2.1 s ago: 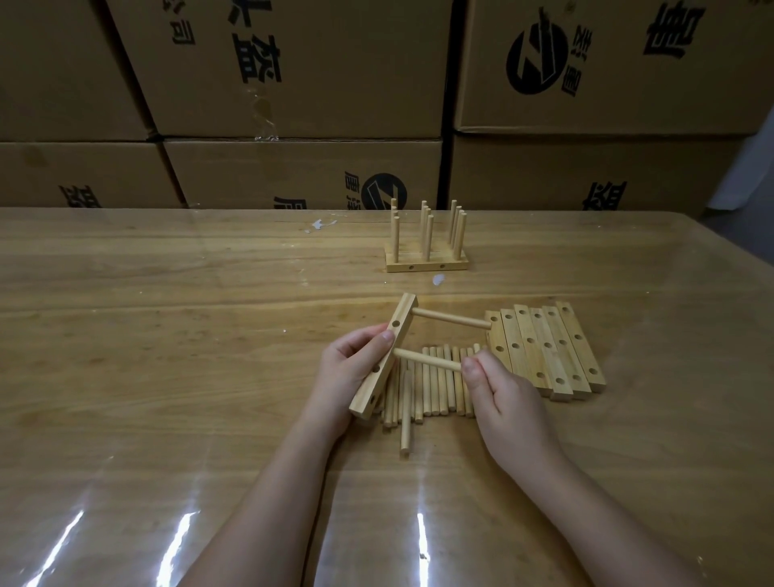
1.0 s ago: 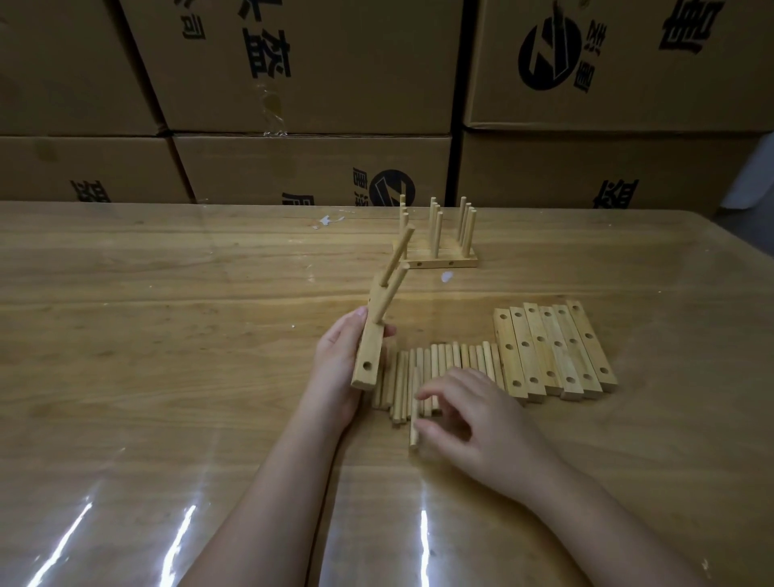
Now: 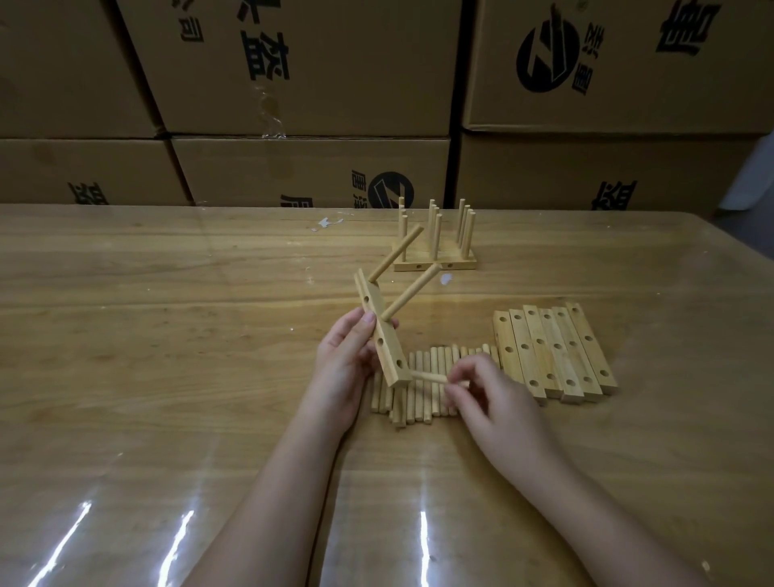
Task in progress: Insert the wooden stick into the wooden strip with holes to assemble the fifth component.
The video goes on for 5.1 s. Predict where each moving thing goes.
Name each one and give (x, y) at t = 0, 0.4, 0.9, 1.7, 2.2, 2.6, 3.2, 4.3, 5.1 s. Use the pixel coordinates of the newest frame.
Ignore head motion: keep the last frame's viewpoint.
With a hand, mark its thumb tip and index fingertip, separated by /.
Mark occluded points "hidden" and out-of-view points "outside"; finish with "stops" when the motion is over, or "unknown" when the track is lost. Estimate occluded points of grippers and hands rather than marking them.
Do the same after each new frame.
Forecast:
wooden strip with holes and end peg: (382, 328) (368, 319) (372, 320) (380, 322) (391, 327) (400, 332) (401, 335) (394, 337) (400, 335)
wooden stick: (411, 292) (381, 274) (385, 276) (412, 296) (432, 305) (446, 314) (448, 317) (438, 315) (434, 301)
wooden stick: (443, 380) (455, 346) (489, 356) (454, 372) (459, 370) (466, 370) (464, 377) (456, 370) (472, 351)
left hand: (377, 317)/(389, 314) (362, 314)/(374, 308) (367, 315)/(379, 309) (380, 325)/(385, 306) (389, 333)/(393, 310) (398, 334)/(397, 309) (401, 336)/(402, 313) (394, 335)/(397, 316) (397, 331)/(397, 318)
right hand: (444, 390)/(443, 387) (491, 345)/(480, 341) (502, 337)/(489, 324) (449, 377)/(440, 364) (455, 375)/(445, 360) (461, 383)/(449, 369) (448, 379)/(445, 357) (490, 349)/(483, 357) (487, 360)/(472, 333)

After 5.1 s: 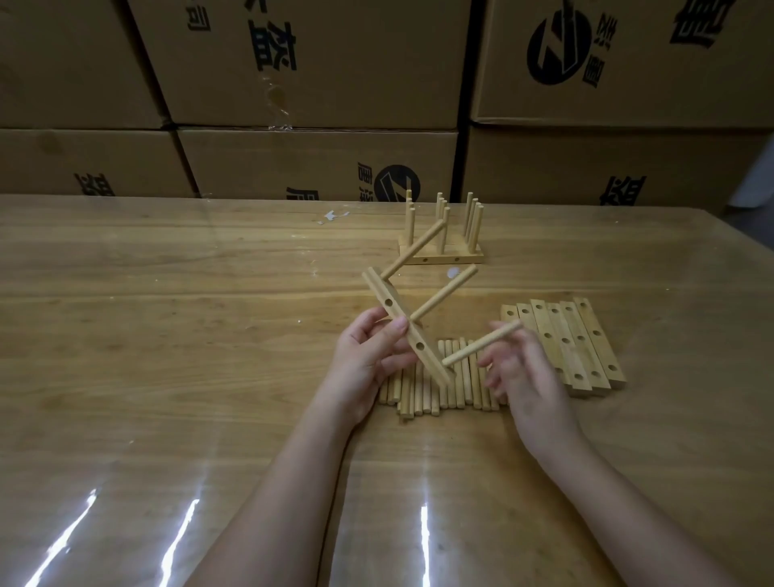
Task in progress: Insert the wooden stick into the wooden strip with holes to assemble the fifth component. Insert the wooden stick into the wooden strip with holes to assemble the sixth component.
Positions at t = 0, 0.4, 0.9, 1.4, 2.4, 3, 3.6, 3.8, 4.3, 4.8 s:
wooden strip with holes and end peg: (409, 327) (415, 329) (447, 335) (448, 303) (440, 266) stops
wooden stick: (444, 293) (433, 283) (447, 292) (446, 264) (442, 237) stops
wooden stick: (481, 344) (484, 303) (501, 290) (497, 261) (477, 238) stops
wooden strip with holes: (600, 341) (600, 341) (600, 341) (600, 341) (600, 341) (600, 341) (602, 340) (574, 303) (458, 328) (412, 313)
left hand: (406, 323)/(406, 311) (413, 331)/(406, 314) (405, 339)/(395, 313) (407, 307)/(398, 280) (412, 265)/(402, 258) (394, 301)/(405, 296) (395, 333)/(418, 324) (405, 331)/(424, 326) (448, 340)/(457, 330) (409, 308)/(419, 309)
right hand: (498, 352)/(482, 326) (467, 360)/(473, 340) (508, 337)/(510, 322) (522, 336)/(526, 316) (506, 348)/(502, 341) (540, 348)/(535, 329) (594, 346)/(600, 323) (572, 324)/(578, 303) (475, 348)/(469, 330) (446, 381)/(458, 348)

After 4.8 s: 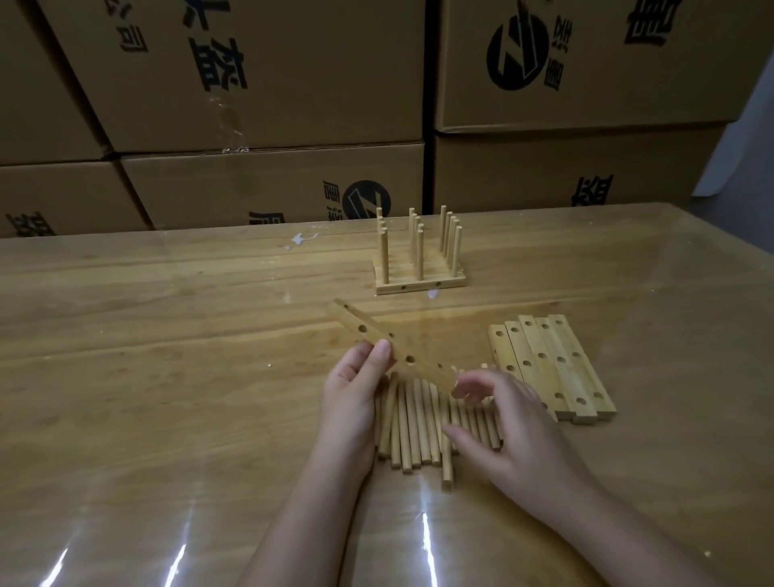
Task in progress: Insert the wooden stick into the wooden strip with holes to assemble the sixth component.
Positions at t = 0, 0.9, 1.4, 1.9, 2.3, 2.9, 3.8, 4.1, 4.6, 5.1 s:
wooden strip with holes: (394, 350) (388, 355) (413, 371) (422, 377) (422, 379) (424, 381) (434, 384) (433, 383) (438, 388) (430, 384)
wooden stick: hidden (475, 387) (482, 359) (485, 349) (491, 354) (527, 354) (498, 359) (507, 365) (518, 363) (507, 354)
left hand: (390, 346)/(401, 344) (380, 339)/(403, 334) (411, 356)/(430, 357) (411, 363)/(438, 355) (415, 359)/(437, 344) (418, 366)/(435, 353) (433, 374)/(446, 351) (432, 370)/(442, 348) (439, 377)/(449, 354) (430, 370)/(439, 346)
right hand: (440, 430)/(449, 387) (479, 400)/(470, 396) (496, 376)/(499, 368) (506, 365)/(495, 365) (499, 371)/(502, 360) (525, 358)/(532, 347) (501, 369)/(480, 351) (496, 370)/(506, 360) (503, 365)/(510, 361) (507, 367)/(512, 340)

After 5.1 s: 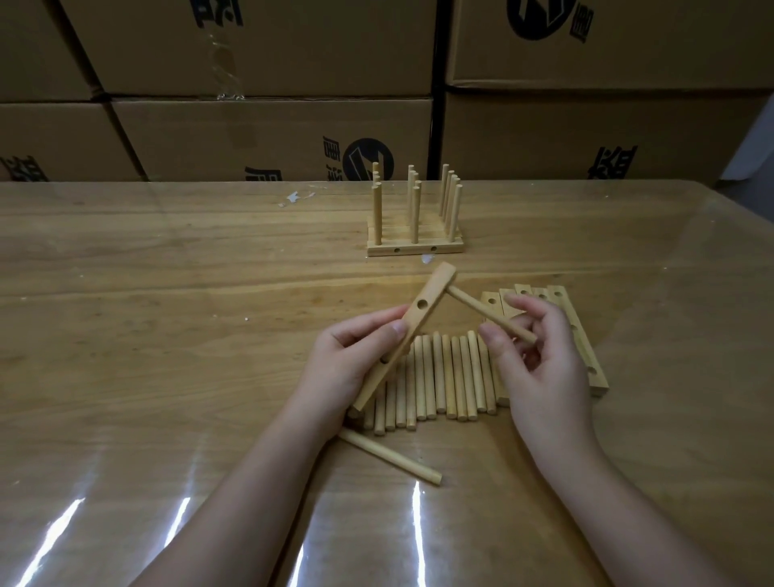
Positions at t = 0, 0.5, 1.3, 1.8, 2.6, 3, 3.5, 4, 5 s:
wooden strip with holes: (403, 340) (393, 337) (395, 337) (395, 336) (362, 315) (391, 328) (387, 329) (386, 331) (396, 333)
wooden stick: (492, 315) (481, 297) (484, 300) (484, 298) (425, 249) (463, 271) (457, 263) (458, 272) (471, 290)
wooden stick: (389, 456) (389, 456) (389, 456) (389, 456) (442, 379) (470, 328) (453, 334) (451, 335) (456, 340)
left hand: (404, 327)/(418, 303) (396, 320)/(408, 300) (399, 327)/(416, 306) (395, 324)/(413, 302) (360, 299)/(376, 290) (390, 314)/(403, 302) (387, 312)/(403, 306) (391, 311)/(405, 311) (407, 322)/(415, 311)
right hand: (490, 328)/(499, 300) (526, 318)/(511, 316) (530, 314)/(507, 337) (533, 312)/(506, 330) (420, 385)/(418, 370) (474, 335)/(465, 322) (461, 343)/(454, 329) (462, 342)/(450, 330) (465, 345)/(451, 340)

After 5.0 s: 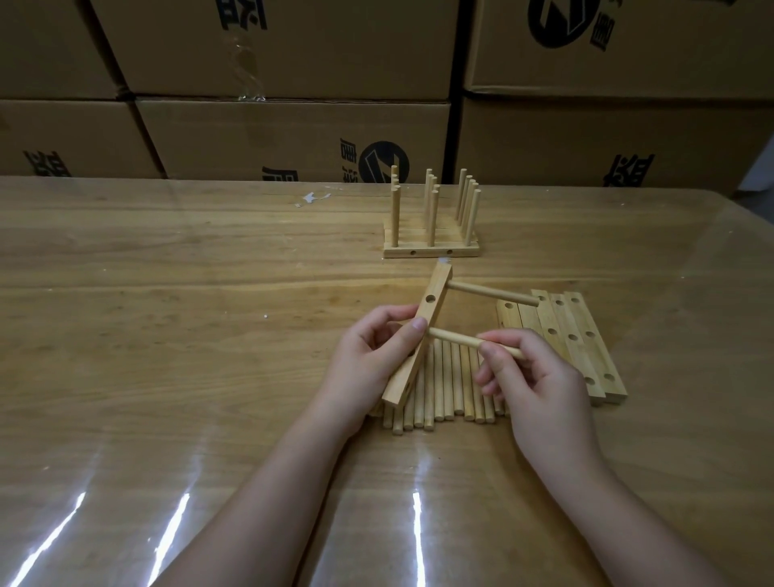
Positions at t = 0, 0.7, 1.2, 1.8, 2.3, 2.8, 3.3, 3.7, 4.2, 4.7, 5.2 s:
wooden strip with holes: (417, 334) (410, 330) (408, 328) (386, 315) (386, 315) (381, 313) (382, 314) (382, 314) (381, 313) (387, 316) (397, 322)
wooden stick: (493, 293) (484, 284) (485, 277) (439, 236) (438, 238) (425, 232) (433, 238) (431, 238) (425, 235) (441, 247) (456, 261)
wooden stick: (476, 343) (468, 332) (468, 331) (432, 283) (431, 281) (417, 273) (427, 279) (426, 279) (422, 275) (439, 293) (454, 310)
wooden stick: hidden hidden hidden hidden (420, 384) (444, 340) (446, 341) (485, 356) (433, 358) (436, 365) (452, 366)
left hand: (429, 323)/(437, 312) (413, 320)/(423, 308) (410, 311)/(425, 306) (384, 294)/(402, 300) (382, 295)/(397, 300) (374, 292)/(393, 299) (380, 293)/(395, 299) (378, 294)/(392, 298) (376, 293)/(390, 296) (381, 299)/(394, 295) (395, 303)/(402, 296)
right hand: (486, 347)/(473, 342) (510, 334)/(494, 352) (516, 333)/(490, 347) (391, 447)/(364, 391) (402, 446)/(388, 410) (493, 343)/(492, 339) (469, 357)/(476, 342) (496, 342)/(487, 326) (450, 368)/(429, 339) (453, 364)/(431, 345) (465, 361)/(441, 351)

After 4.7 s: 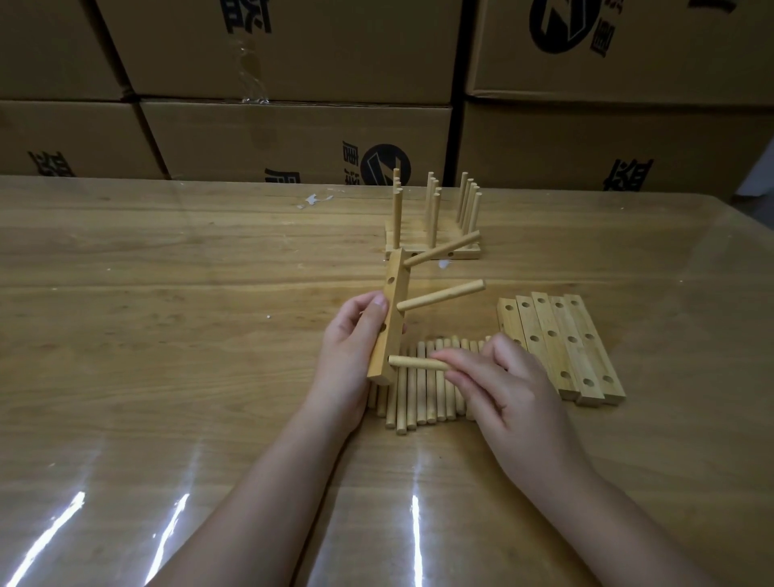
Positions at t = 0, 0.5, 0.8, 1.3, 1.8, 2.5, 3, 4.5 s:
wooden strip with holes: (389, 317) (399, 323) (400, 322) (396, 321) (397, 322) (396, 324) (396, 320) (456, 322)
wooden stick: (443, 249) (458, 264) (456, 262) (447, 254) (446, 257) (444, 258) (443, 253) (406, 254)
wooden stick: (440, 295) (455, 312) (454, 312) (446, 300) (446, 305) (444, 307) (446, 298) (467, 266)
wooden stick: (438, 366) (453, 367) (450, 370) (446, 356) (445, 357) (444, 359) (448, 351) (532, 276)
left hand: (383, 300)/(396, 297) (397, 304)/(404, 298) (395, 306)/(404, 299) (388, 304)/(400, 301) (392, 305)/(400, 302) (394, 305)/(400, 301) (388, 304)/(398, 300) (405, 317)/(396, 288)
right hand: (454, 365)/(432, 346) (466, 362)/(442, 352) (452, 370)/(434, 354) (490, 349)/(471, 325) (492, 346)/(471, 340) (491, 347)/(473, 344) (502, 348)/(485, 316) (532, 324)/(535, 307)

